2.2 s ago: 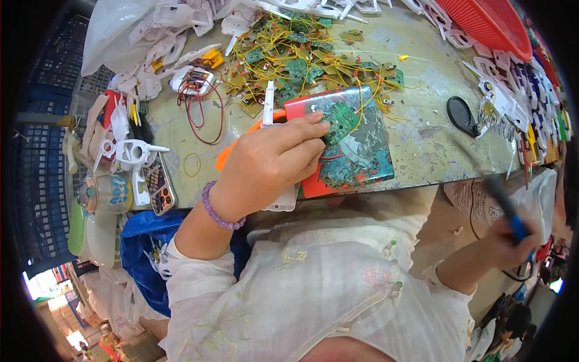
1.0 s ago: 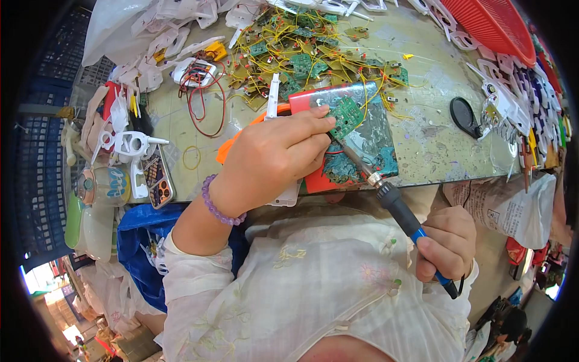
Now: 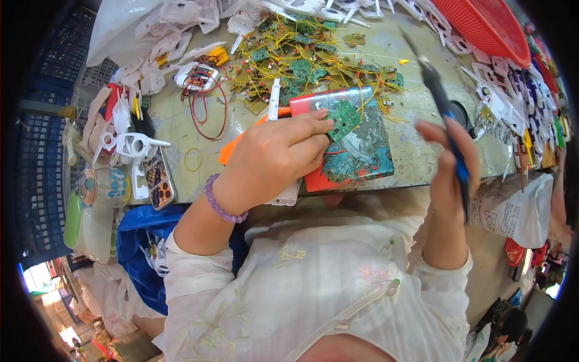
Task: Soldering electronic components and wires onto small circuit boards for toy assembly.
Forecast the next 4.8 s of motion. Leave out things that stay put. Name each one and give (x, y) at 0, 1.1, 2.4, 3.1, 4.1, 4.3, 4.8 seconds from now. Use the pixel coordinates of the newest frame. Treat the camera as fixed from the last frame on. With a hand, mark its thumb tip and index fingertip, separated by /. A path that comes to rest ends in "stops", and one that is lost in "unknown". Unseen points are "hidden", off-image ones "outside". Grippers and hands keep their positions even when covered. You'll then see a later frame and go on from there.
blue and black soldering iron: (438, 92) (341, 69) (458, 155) (410, 178) (412, 191) (471, 172) (543, 177)
left hand: (318, 150)/(324, 142) (309, 155)/(308, 147) (314, 152)/(322, 143) (312, 151)/(321, 144) (314, 155)/(320, 144) (316, 155)/(320, 144) (309, 146)/(315, 142)
right hand: (436, 158)/(443, 125) (347, 123)/(348, 100) (488, 233)/(486, 194) (452, 236)/(440, 209) (431, 259)/(434, 236) (491, 246)/(492, 218) (561, 191)/(554, 183)

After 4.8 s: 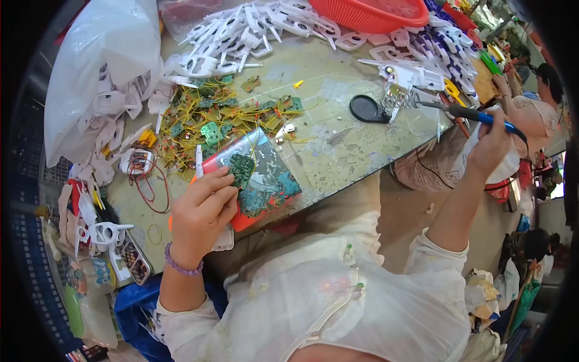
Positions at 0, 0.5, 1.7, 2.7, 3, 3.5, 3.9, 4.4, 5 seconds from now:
blue and black soldering iron: (463, 112) (409, 100) stops
green circuit board with yellow wires: (241, 169) (240, 167) (219, 169) (186, 197) (187, 205) hidden hidden hidden hidden
white toy front shell with speaker: hidden hidden (200, 62) (200, 62) (208, 64) (249, 159) (262, 184) (279, 156) (256, 163)
left hand: (230, 194)/(231, 190) (237, 192)/(233, 180) (229, 181)/(210, 154) (174, 190)/(168, 182) (173, 190)/(166, 181) (180, 198)/(171, 189) (225, 198)/(220, 193) (195, 200)/(191, 194) (260, 189)/(257, 186)
right hand: (499, 110)/(488, 109) (428, 118)/(438, 113) (268, 112)/(252, 101) (194, 70)/(194, 65) (215, 65)/(225, 52) (304, 197)/(274, 179) (294, 235)/(271, 226) (319, 143)/(308, 138) (271, 138)/(259, 128)

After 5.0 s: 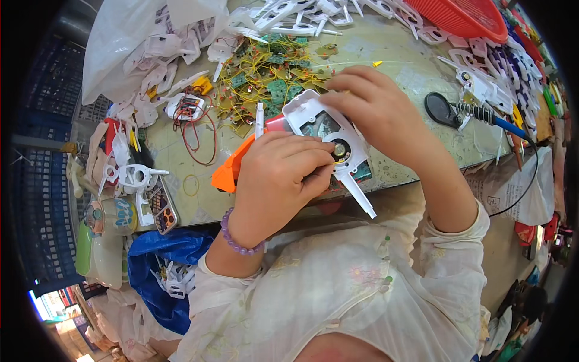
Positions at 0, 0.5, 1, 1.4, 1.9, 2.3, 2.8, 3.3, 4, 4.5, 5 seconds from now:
blue and black soldering iron: (487, 116) (486, 115) (549, 173) (438, 168) (427, 163) (425, 165) (446, 178) (372, 123) (355, 144) (423, 198) (411, 196)
left hand: (327, 165)/(325, 161) (326, 163)/(325, 162) (321, 166)/(322, 164) (324, 164)/(323, 162) (325, 165)/(324, 162) (324, 164)/(325, 162) (324, 165)/(325, 163) (318, 169)/(328, 157) (325, 173)/(323, 171) (322, 172)/(320, 175) (323, 173)/(318, 179)
right hand: (349, 112)/(338, 99) (515, 131)/(514, 128) (553, 193)/(549, 183) (497, 184)/(477, 163) (483, 173)/(464, 156) (479, 175)/(462, 159) (496, 204)/(481, 180) (385, 173)/(395, 144) (366, 188)/(382, 163) (476, 236)/(462, 204) (465, 231)/(450, 206)

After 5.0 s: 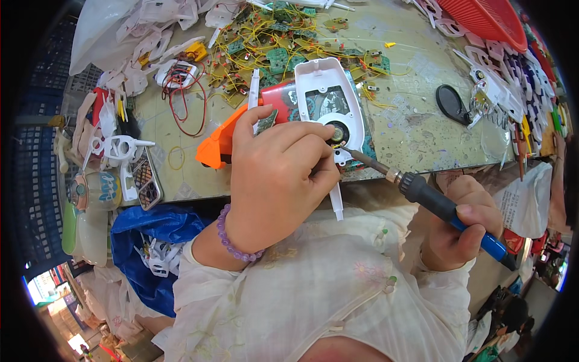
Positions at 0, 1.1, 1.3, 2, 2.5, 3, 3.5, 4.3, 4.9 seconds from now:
blue and black soldering iron: (425, 195) (519, 171) (541, 178) (498, 117) stops
green circuit board with yellow wires: (266, 121) (266, 121) (266, 121) (263, 118) (214, 125) hidden hidden hidden hidden
white toy back shell with red wires: (254, 100) (254, 100) (254, 100) (254, 100) (254, 100) (273, 162) (272, 172) (153, 289) (180, 279)
white toy front shell with speaker: (330, 112) (334, 114) (328, 114) (328, 118) (258, 153) (276, 138) (273, 154) (149, 281) (173, 278)
left hand: (322, 153)/(317, 160) (322, 154)/(322, 155) (316, 154)/(314, 157) (256, 124)/(253, 110) (210, 134)/(212, 114) (256, 163)/(206, 117) (252, 137)/(214, 99) (150, 260)/(145, 240) (156, 270)/(158, 275)
right hand: (474, 241)/(462, 210) (533, 204)/(531, 197) (558, 200)/(551, 193) (394, 174)/(396, 161) (192, 85)/(191, 54) (253, 87)/(254, 75) (227, 111)/(213, 90) (369, 220)/(361, 168) (203, 230)/(221, 222)

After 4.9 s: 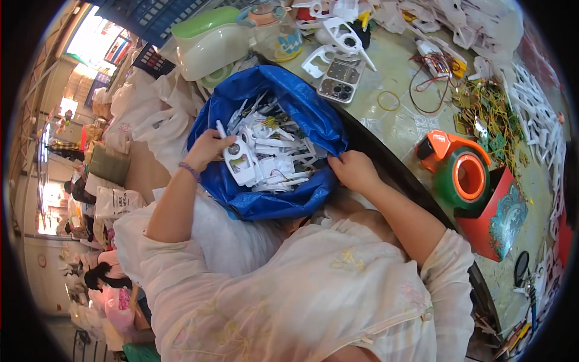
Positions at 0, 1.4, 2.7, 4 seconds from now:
white toy front shell with speaker: hidden hidden (531, 120) (488, 265)
left hand: (234, 135)/(225, 140) (463, 203)/(485, 195) (526, 109)/(519, 116) (473, 99)/(479, 97)
right hand: (327, 159)/(340, 171) (446, 268)/(449, 260) (491, 268)/(493, 267) (503, 258)/(502, 252)

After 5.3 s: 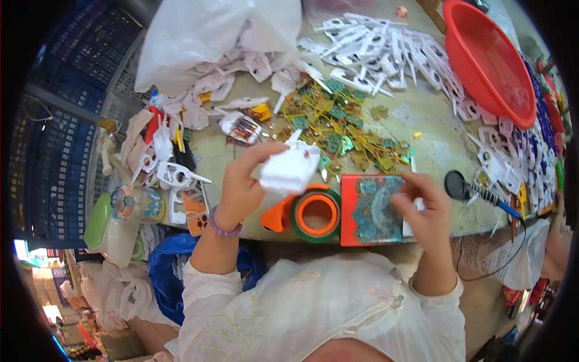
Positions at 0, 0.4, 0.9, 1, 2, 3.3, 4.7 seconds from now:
white toy back shell with red wires: (291, 167) (322, 218) stops
green circuit board with yellow wires: hidden hidden hidden hidden (368, 168) (373, 199) (362, 198)
left hand: (279, 171)/(281, 150) (300, 223)/(313, 211) (330, 140)/(326, 132) (330, 141)/(324, 134) (341, 201)/(348, 190) (342, 225)/(342, 215) (340, 222)/(348, 213)
right hand: (392, 200)/(400, 174) (351, 226)/(352, 218) (360, 226)/(364, 218) (359, 226)/(363, 218) (380, 174)/(380, 147) (366, 229)/(370, 217) (368, 211)/(371, 189)

